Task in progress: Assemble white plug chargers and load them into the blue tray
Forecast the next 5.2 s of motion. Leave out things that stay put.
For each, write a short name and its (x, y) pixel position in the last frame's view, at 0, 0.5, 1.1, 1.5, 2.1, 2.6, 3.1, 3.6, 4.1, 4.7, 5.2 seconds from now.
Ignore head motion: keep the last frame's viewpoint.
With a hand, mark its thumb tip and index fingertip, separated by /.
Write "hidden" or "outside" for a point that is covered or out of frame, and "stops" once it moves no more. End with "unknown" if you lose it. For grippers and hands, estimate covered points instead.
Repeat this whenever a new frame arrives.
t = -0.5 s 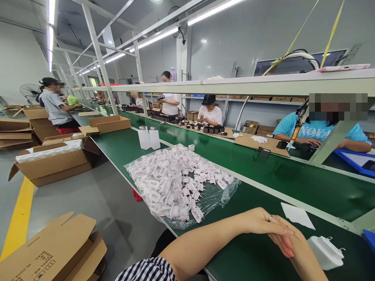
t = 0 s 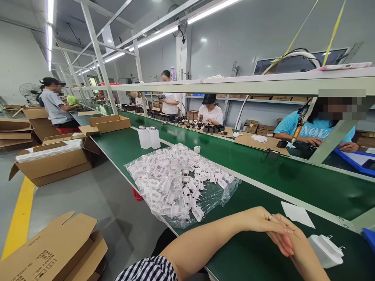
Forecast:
white charger body: (197, 149) (197, 149) (197, 149) (221, 156) (261, 178) (269, 216) (267, 214) (265, 216) (265, 217) (311, 260) (353, 280)
white plug cap with prongs: hidden hidden (266, 220) (261, 213) (273, 209) (266, 211) (264, 212) (266, 212) (265, 213) (311, 253) (354, 271)
left hand: (289, 234)/(290, 241) (289, 226)/(288, 238) (249, 177)/(255, 181) (219, 158)/(214, 152) (251, 183)/(250, 176) (260, 220)/(260, 206) (261, 219)/(261, 207) (255, 218)/(257, 210) (256, 220)/(255, 213) (312, 280)/(303, 226) outside/(345, 265)

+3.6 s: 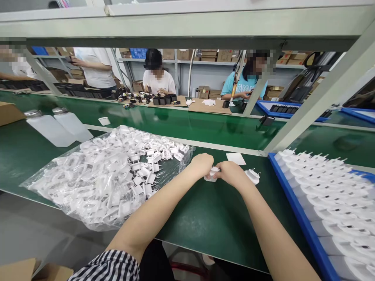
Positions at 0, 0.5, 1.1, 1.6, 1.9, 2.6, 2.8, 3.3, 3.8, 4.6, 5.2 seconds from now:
white charger body: (211, 177) (212, 177) (243, 194) (264, 192) stops
white plug cap with prongs: (214, 170) (213, 172) (243, 187) (264, 186) stops
white charger body: (104, 121) (104, 121) (104, 121) (104, 121) (104, 121) (104, 121) (104, 121) (104, 121) (137, 124) (169, 128) (215, 149)
white plug cap with prongs: hidden hidden hidden hidden hidden (201, 147) (212, 163) (218, 165) (204, 169) (204, 170) (217, 160)
left hand: (206, 178)/(208, 170) (207, 180)/(207, 174) (244, 205)/(239, 169) (261, 200)/(260, 183) (196, 167)/(195, 156) (201, 151)/(200, 141) (212, 161)/(209, 157) (213, 157)/(211, 162) (161, 130)/(158, 125) (163, 136)/(170, 128) (204, 151)/(206, 151)
right hand: (215, 175)/(214, 174) (215, 178)/(217, 177) (245, 195)/(246, 191) (245, 213)/(240, 207) (218, 194)/(215, 192) (213, 164)/(214, 155) (214, 165)/(217, 155) (214, 166)/(215, 163) (207, 170)/(203, 168) (205, 169)/(202, 170) (218, 161)/(216, 159)

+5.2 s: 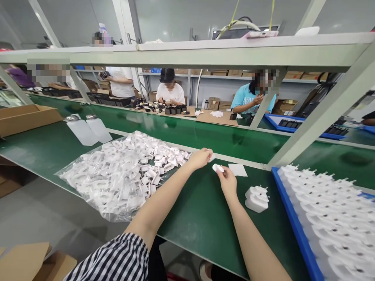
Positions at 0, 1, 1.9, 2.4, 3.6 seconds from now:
white charger body: (210, 156) (209, 182) (211, 180) (214, 186) (249, 216)
white plug cap with prongs: (217, 168) (214, 176) (215, 177) (216, 184) (250, 208)
left hand: (207, 158)/(208, 158) (213, 182)/(214, 175) (210, 183)/(211, 177) (209, 187)/(210, 184) (249, 227)/(244, 194)
right hand: (218, 169)/(217, 167) (215, 178)/(216, 176) (218, 181)/(218, 180) (219, 189)/(217, 186) (261, 241)/(262, 217)

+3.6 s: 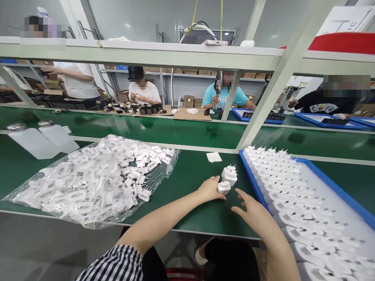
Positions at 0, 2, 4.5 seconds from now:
white charger body: (224, 189) (235, 184) (235, 184)
white plug cap with prongs: (224, 184) (235, 180) (235, 180)
left hand: (226, 199)/(220, 175) (200, 169)/(202, 163) unknown
right hand: (234, 204)/(234, 188) (202, 166)/(197, 162) (200, 164)/(199, 160)

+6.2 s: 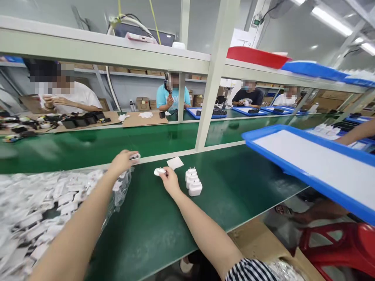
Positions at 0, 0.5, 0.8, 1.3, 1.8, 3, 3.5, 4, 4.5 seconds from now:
white charger body: (193, 183) (193, 183) (193, 183) (193, 183) (193, 183) (193, 183) (193, 178) (221, 144) (214, 147)
white plug cap with prongs: (193, 178) (193, 178) (193, 178) (193, 178) (193, 178) (193, 178) (193, 175) (221, 142) (214, 145)
white charger body: (195, 190) (195, 190) (195, 190) (195, 190) (195, 190) (195, 190) (194, 186) (223, 148) (216, 151)
white plug cap with prongs: (196, 184) (196, 184) (196, 184) (196, 184) (196, 184) (196, 184) (194, 183) (223, 146) (217, 149)
white charger body: hidden (158, 184) (158, 186) (159, 185) (159, 187) (193, 199) (196, 193) (226, 153) (219, 154)
white plug cap with prongs: (159, 172) (158, 177) (157, 181) (159, 180) (159, 181) (193, 194) (195, 189) (226, 151) (219, 152)
assembled white plug charger: (191, 175) (191, 175) (191, 175) (191, 175) (191, 175) (191, 175) (191, 171) (218, 140) (212, 144)
right hand: (161, 174)/(159, 170) (160, 177)/(157, 174) (159, 180)/(156, 179) (160, 182)/(157, 181) (160, 184)/(161, 184) (198, 204)/(197, 196) (199, 168)/(191, 166) (227, 134)/(215, 137) (220, 139)/(212, 141)

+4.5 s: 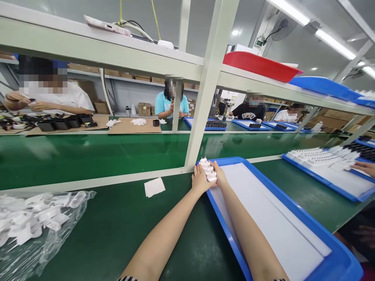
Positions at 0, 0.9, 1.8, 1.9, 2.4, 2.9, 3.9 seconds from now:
left hand: (217, 185)/(201, 164) (132, 227)/(128, 206) (130, 223)/(130, 208) (130, 223)/(130, 208) (130, 220)/(131, 208) (130, 220)/(130, 209) (96, 215)/(103, 205)
right hand: (214, 159)/(205, 161) (227, 159)/(219, 156) (168, 166)/(168, 161) (190, 154)/(190, 148) (196, 158)/(198, 157) (199, 159)/(200, 153) (137, 205)/(143, 192)

